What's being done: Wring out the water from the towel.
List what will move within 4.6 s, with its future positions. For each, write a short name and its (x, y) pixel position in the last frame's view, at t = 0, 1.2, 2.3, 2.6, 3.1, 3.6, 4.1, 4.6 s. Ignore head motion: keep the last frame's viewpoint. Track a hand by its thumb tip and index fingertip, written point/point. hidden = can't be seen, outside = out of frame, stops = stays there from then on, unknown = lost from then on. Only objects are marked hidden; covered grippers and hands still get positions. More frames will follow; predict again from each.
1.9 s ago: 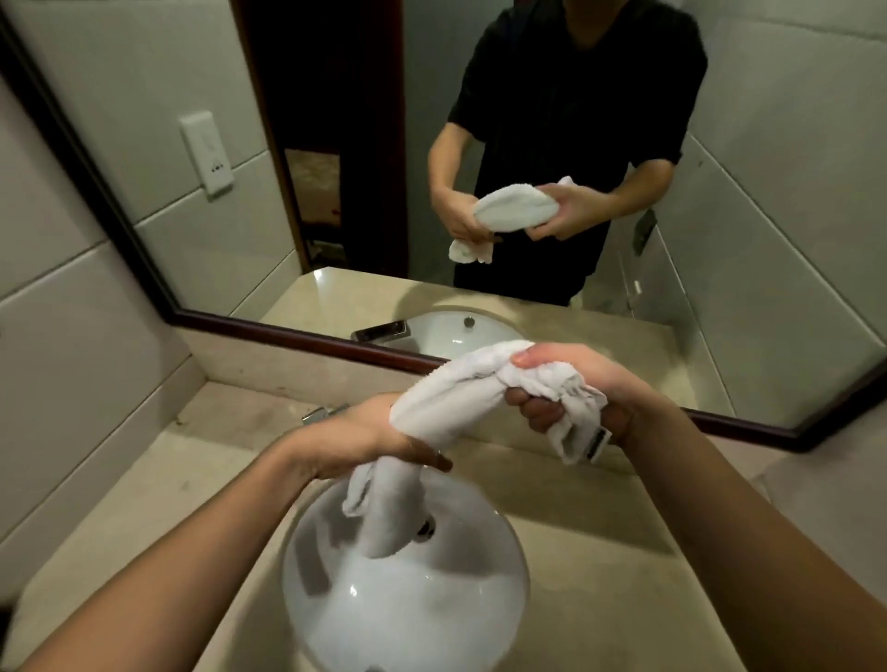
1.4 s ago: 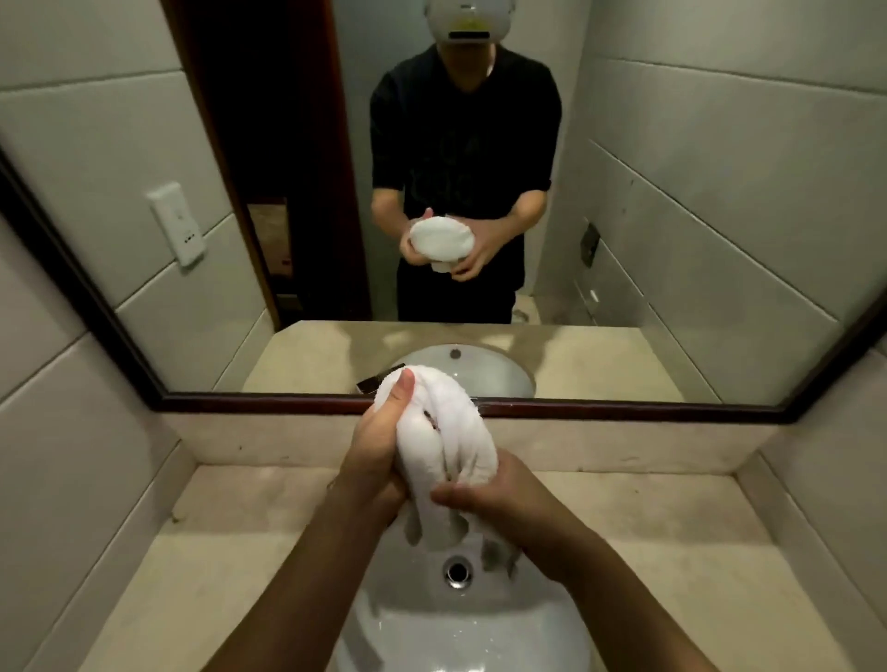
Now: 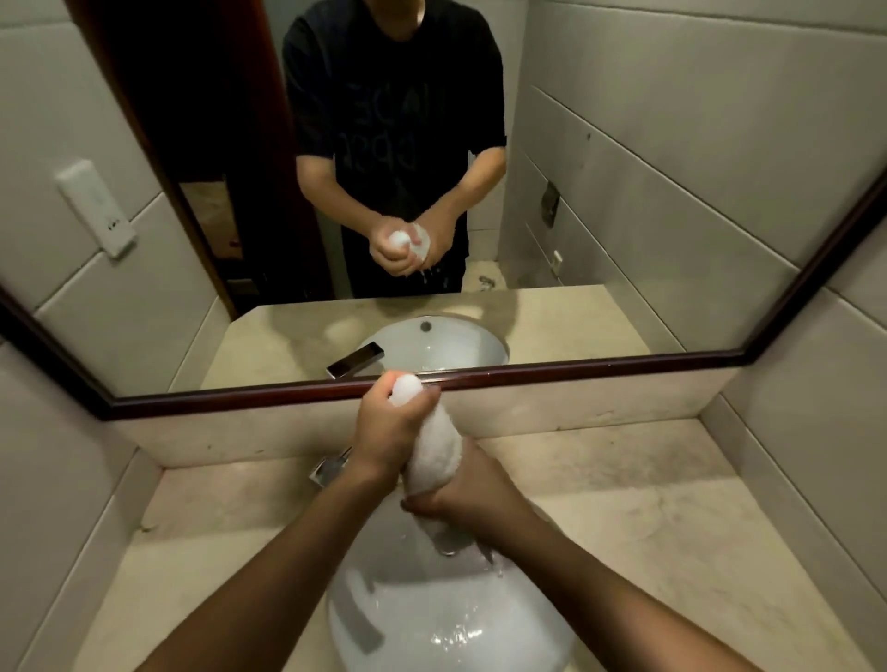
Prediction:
white towel: (434, 446) (455, 473) (447, 481) (458, 485) (440, 493) (450, 496) (443, 509) (431, 528)
left hand: (438, 388)/(422, 394) (470, 420)/(450, 414) (448, 410)/(490, 401) (461, 424)/(461, 421) (439, 436)/(436, 450) (449, 409)/(495, 396) (450, 431)/(466, 421) (439, 455)/(442, 466)
right hand: (401, 505)/(419, 450) (431, 522)/(436, 492) (460, 531)/(420, 522) (458, 538)/(443, 510) (415, 539)/(428, 514) (454, 549)/(430, 545) (437, 570)/(434, 526) (414, 582)/(419, 557)

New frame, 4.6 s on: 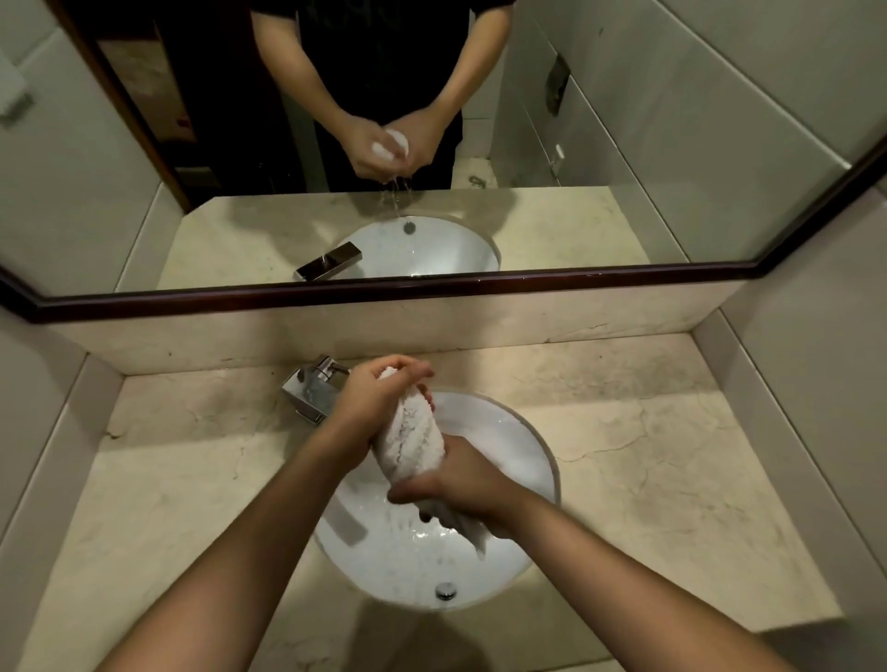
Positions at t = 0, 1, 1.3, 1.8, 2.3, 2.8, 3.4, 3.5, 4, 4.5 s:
white towel: (413, 443) (421, 451) (408, 447) (397, 446) (394, 445) (385, 456) (405, 451) (404, 455) (416, 469) (392, 479)
left hand: (423, 368)/(426, 379) (420, 402)/(413, 405) (411, 399)/(410, 401) (390, 347)/(462, 322) (382, 364)/(385, 352) (372, 401)/(388, 386) (400, 388)/(405, 365) (405, 397)/(409, 385) (403, 413)/(423, 391) (395, 404)/(452, 352)
right hand: (395, 497)/(400, 471) (388, 507)/(404, 488) (371, 497)/(387, 480) (401, 488)/(369, 511) (386, 517)/(389, 496) (372, 512)/(391, 501) (388, 503)/(385, 493) (387, 520)/(396, 500) (397, 516)/(400, 504) (392, 534)/(377, 548)

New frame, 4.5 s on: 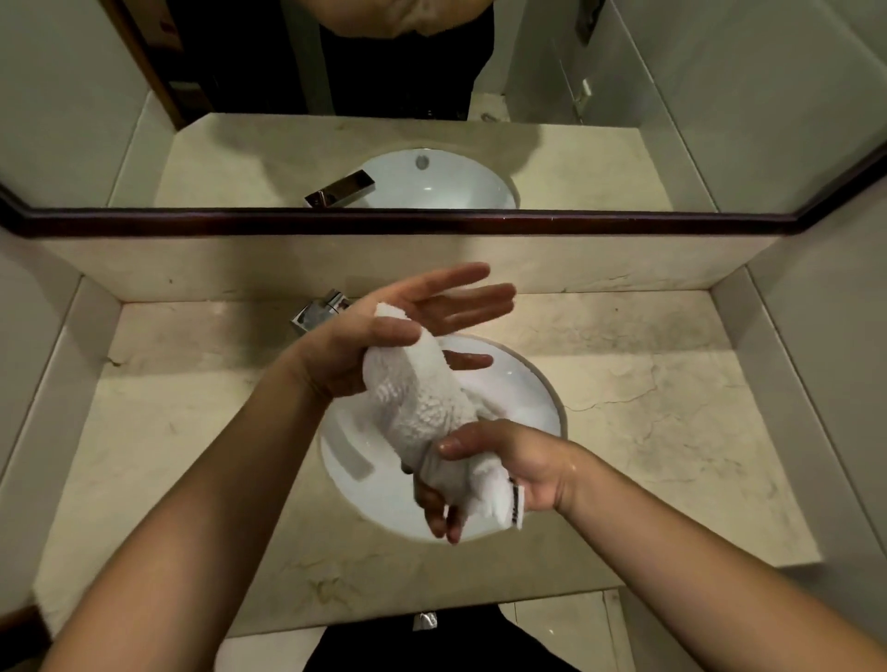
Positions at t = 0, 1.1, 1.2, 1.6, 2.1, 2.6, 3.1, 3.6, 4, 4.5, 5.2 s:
white towel: (430, 412) (411, 430) (415, 421) (421, 422) (424, 435) (433, 407) (448, 429) (440, 431) (440, 436) (454, 425) (487, 367)
left hand: (440, 331)/(496, 282) (417, 365)/(438, 352) (433, 348)/(446, 342) (436, 337)/(444, 330) (446, 358)/(431, 367) (434, 341)/(438, 366) (482, 382)/(452, 363) (443, 386)/(459, 387) (437, 398)/(454, 400) (463, 368)/(444, 369) (467, 299)/(448, 297)
right hand: (432, 466)/(407, 480) (398, 476)/(405, 459) (396, 470)/(405, 450) (418, 481)/(364, 478) (408, 498)/(424, 493) (413, 456)/(421, 449) (429, 496)/(441, 464) (413, 473)/(425, 464) (412, 465)/(429, 458) (432, 473)/(450, 452) (527, 372)/(519, 372)

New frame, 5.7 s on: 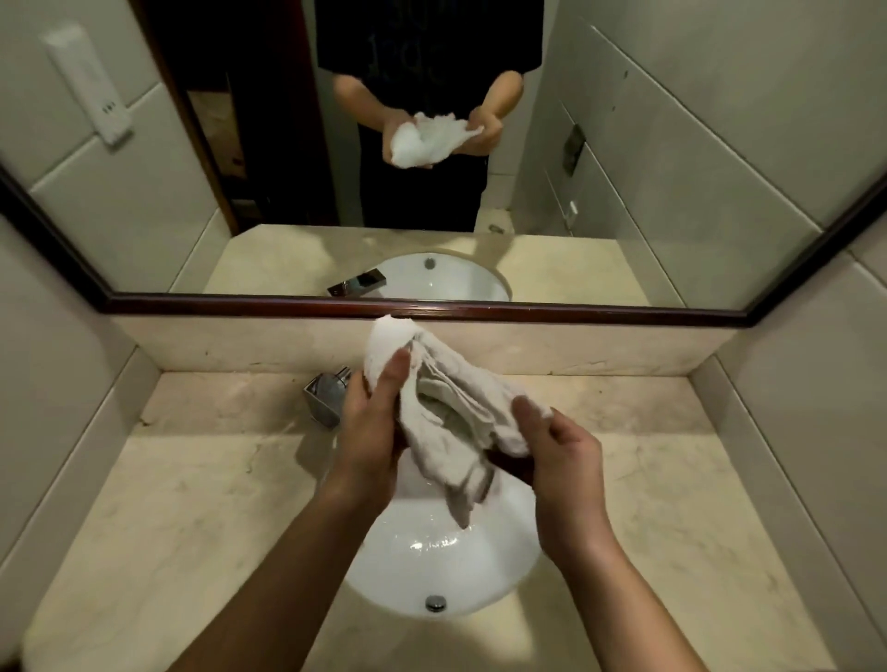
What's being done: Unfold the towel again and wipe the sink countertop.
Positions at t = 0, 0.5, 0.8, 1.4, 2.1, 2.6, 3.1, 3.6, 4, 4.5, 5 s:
white towel: (446, 405) (468, 405) (475, 407) (488, 368) (413, 437) (242, 569) (210, 550) (216, 526) (222, 432) (231, 408) (203, 480)
left hand: (404, 358)/(410, 355) (385, 400)/(400, 387) (391, 485)/(391, 403) (389, 488)/(398, 433) (266, 436)/(254, 449) (119, 541)/(92, 548) (181, 541)/(177, 518) (206, 517)/(181, 484) (215, 424)/(194, 395) (220, 397)/(201, 373) (193, 475)/(172, 441)
right hand: (518, 402)/(504, 428) (605, 307)/(589, 343) (547, 257)/(562, 307) (590, 196)/(586, 231) (522, 314)/(523, 341) (368, 469)/(368, 491) (272, 552)/(306, 506) (234, 539)/(260, 493) (234, 439)/(254, 402) (239, 413)/(258, 383) (212, 492)/(235, 453)

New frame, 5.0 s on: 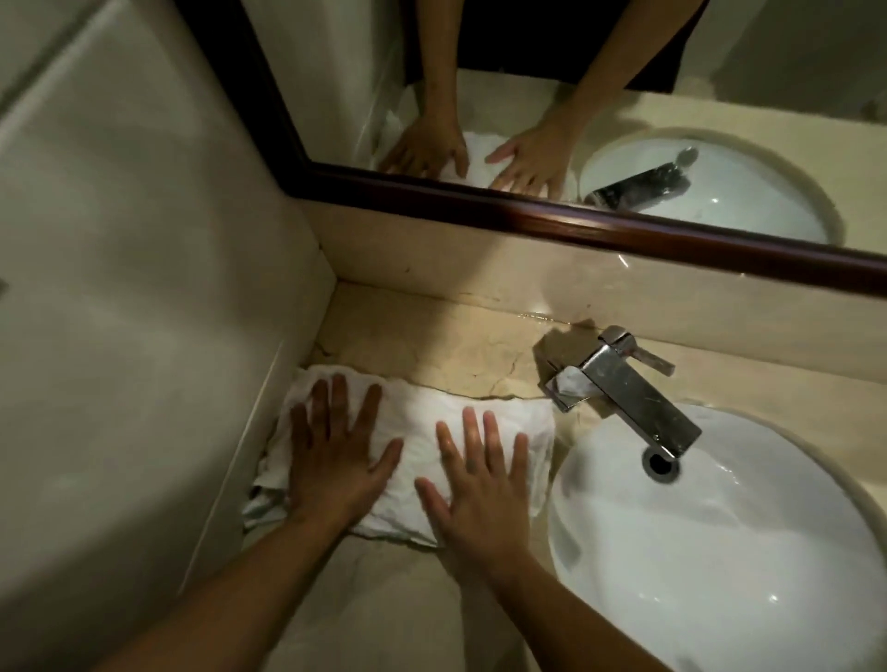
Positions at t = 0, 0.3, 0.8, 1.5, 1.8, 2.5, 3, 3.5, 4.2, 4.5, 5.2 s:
white towel: (407, 454) (411, 425) (418, 366) (391, 491) (414, 378) (399, 440) (373, 619) (393, 451) (409, 626) (419, 641) (370, 609)
left hand: (394, 442)/(363, 387) (394, 409)/(370, 359) (406, 357)/(380, 311) (380, 477)/(357, 417) (402, 363)/(372, 318) (381, 428)/(364, 374) (345, 606)/(321, 541) (375, 441)/(337, 399) (380, 607)/(354, 545) (382, 597)/(347, 544) (360, 564)/(331, 508)
right hand: (424, 478)/(445, 423) (429, 446)/(447, 396) (439, 380)/(455, 337) (412, 526)/(436, 468) (435, 386)/(449, 343) (409, 473)/(436, 419) outside/(412, 607) (426, 465)/(425, 409) outside/(452, 601) outside/(459, 613) outside/(402, 594)

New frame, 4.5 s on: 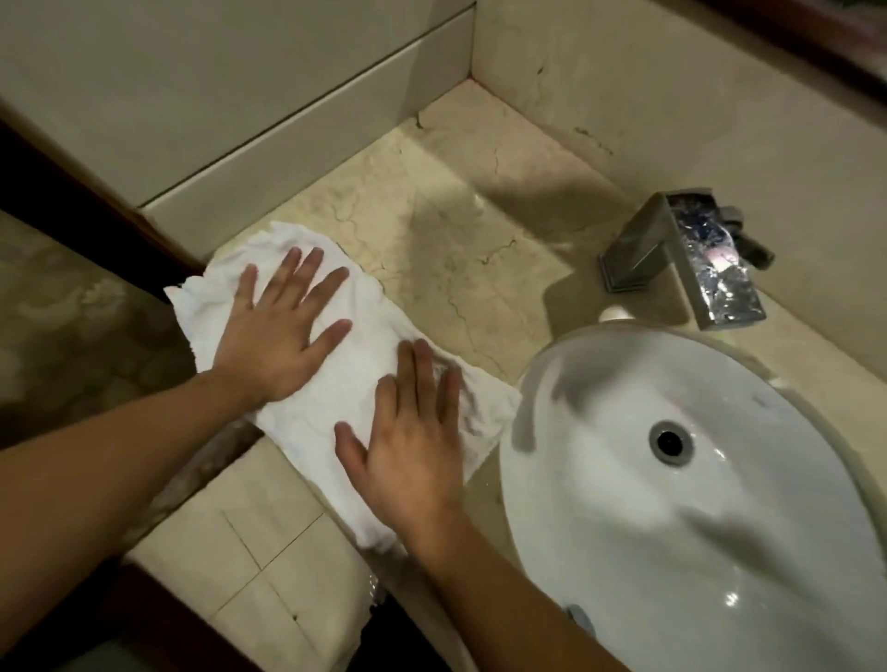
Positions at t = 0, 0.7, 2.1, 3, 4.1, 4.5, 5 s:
white towel: (346, 377) (324, 323) (421, 490) outside outside outside outside
left hand: (341, 317)/(339, 268) (339, 281)/(345, 230) (448, 436)/(466, 371) outside outside outside outside
right hand: (350, 421)/(394, 385) (318, 383)/(358, 331) (409, 554)/(453, 484) outside outside outside outside

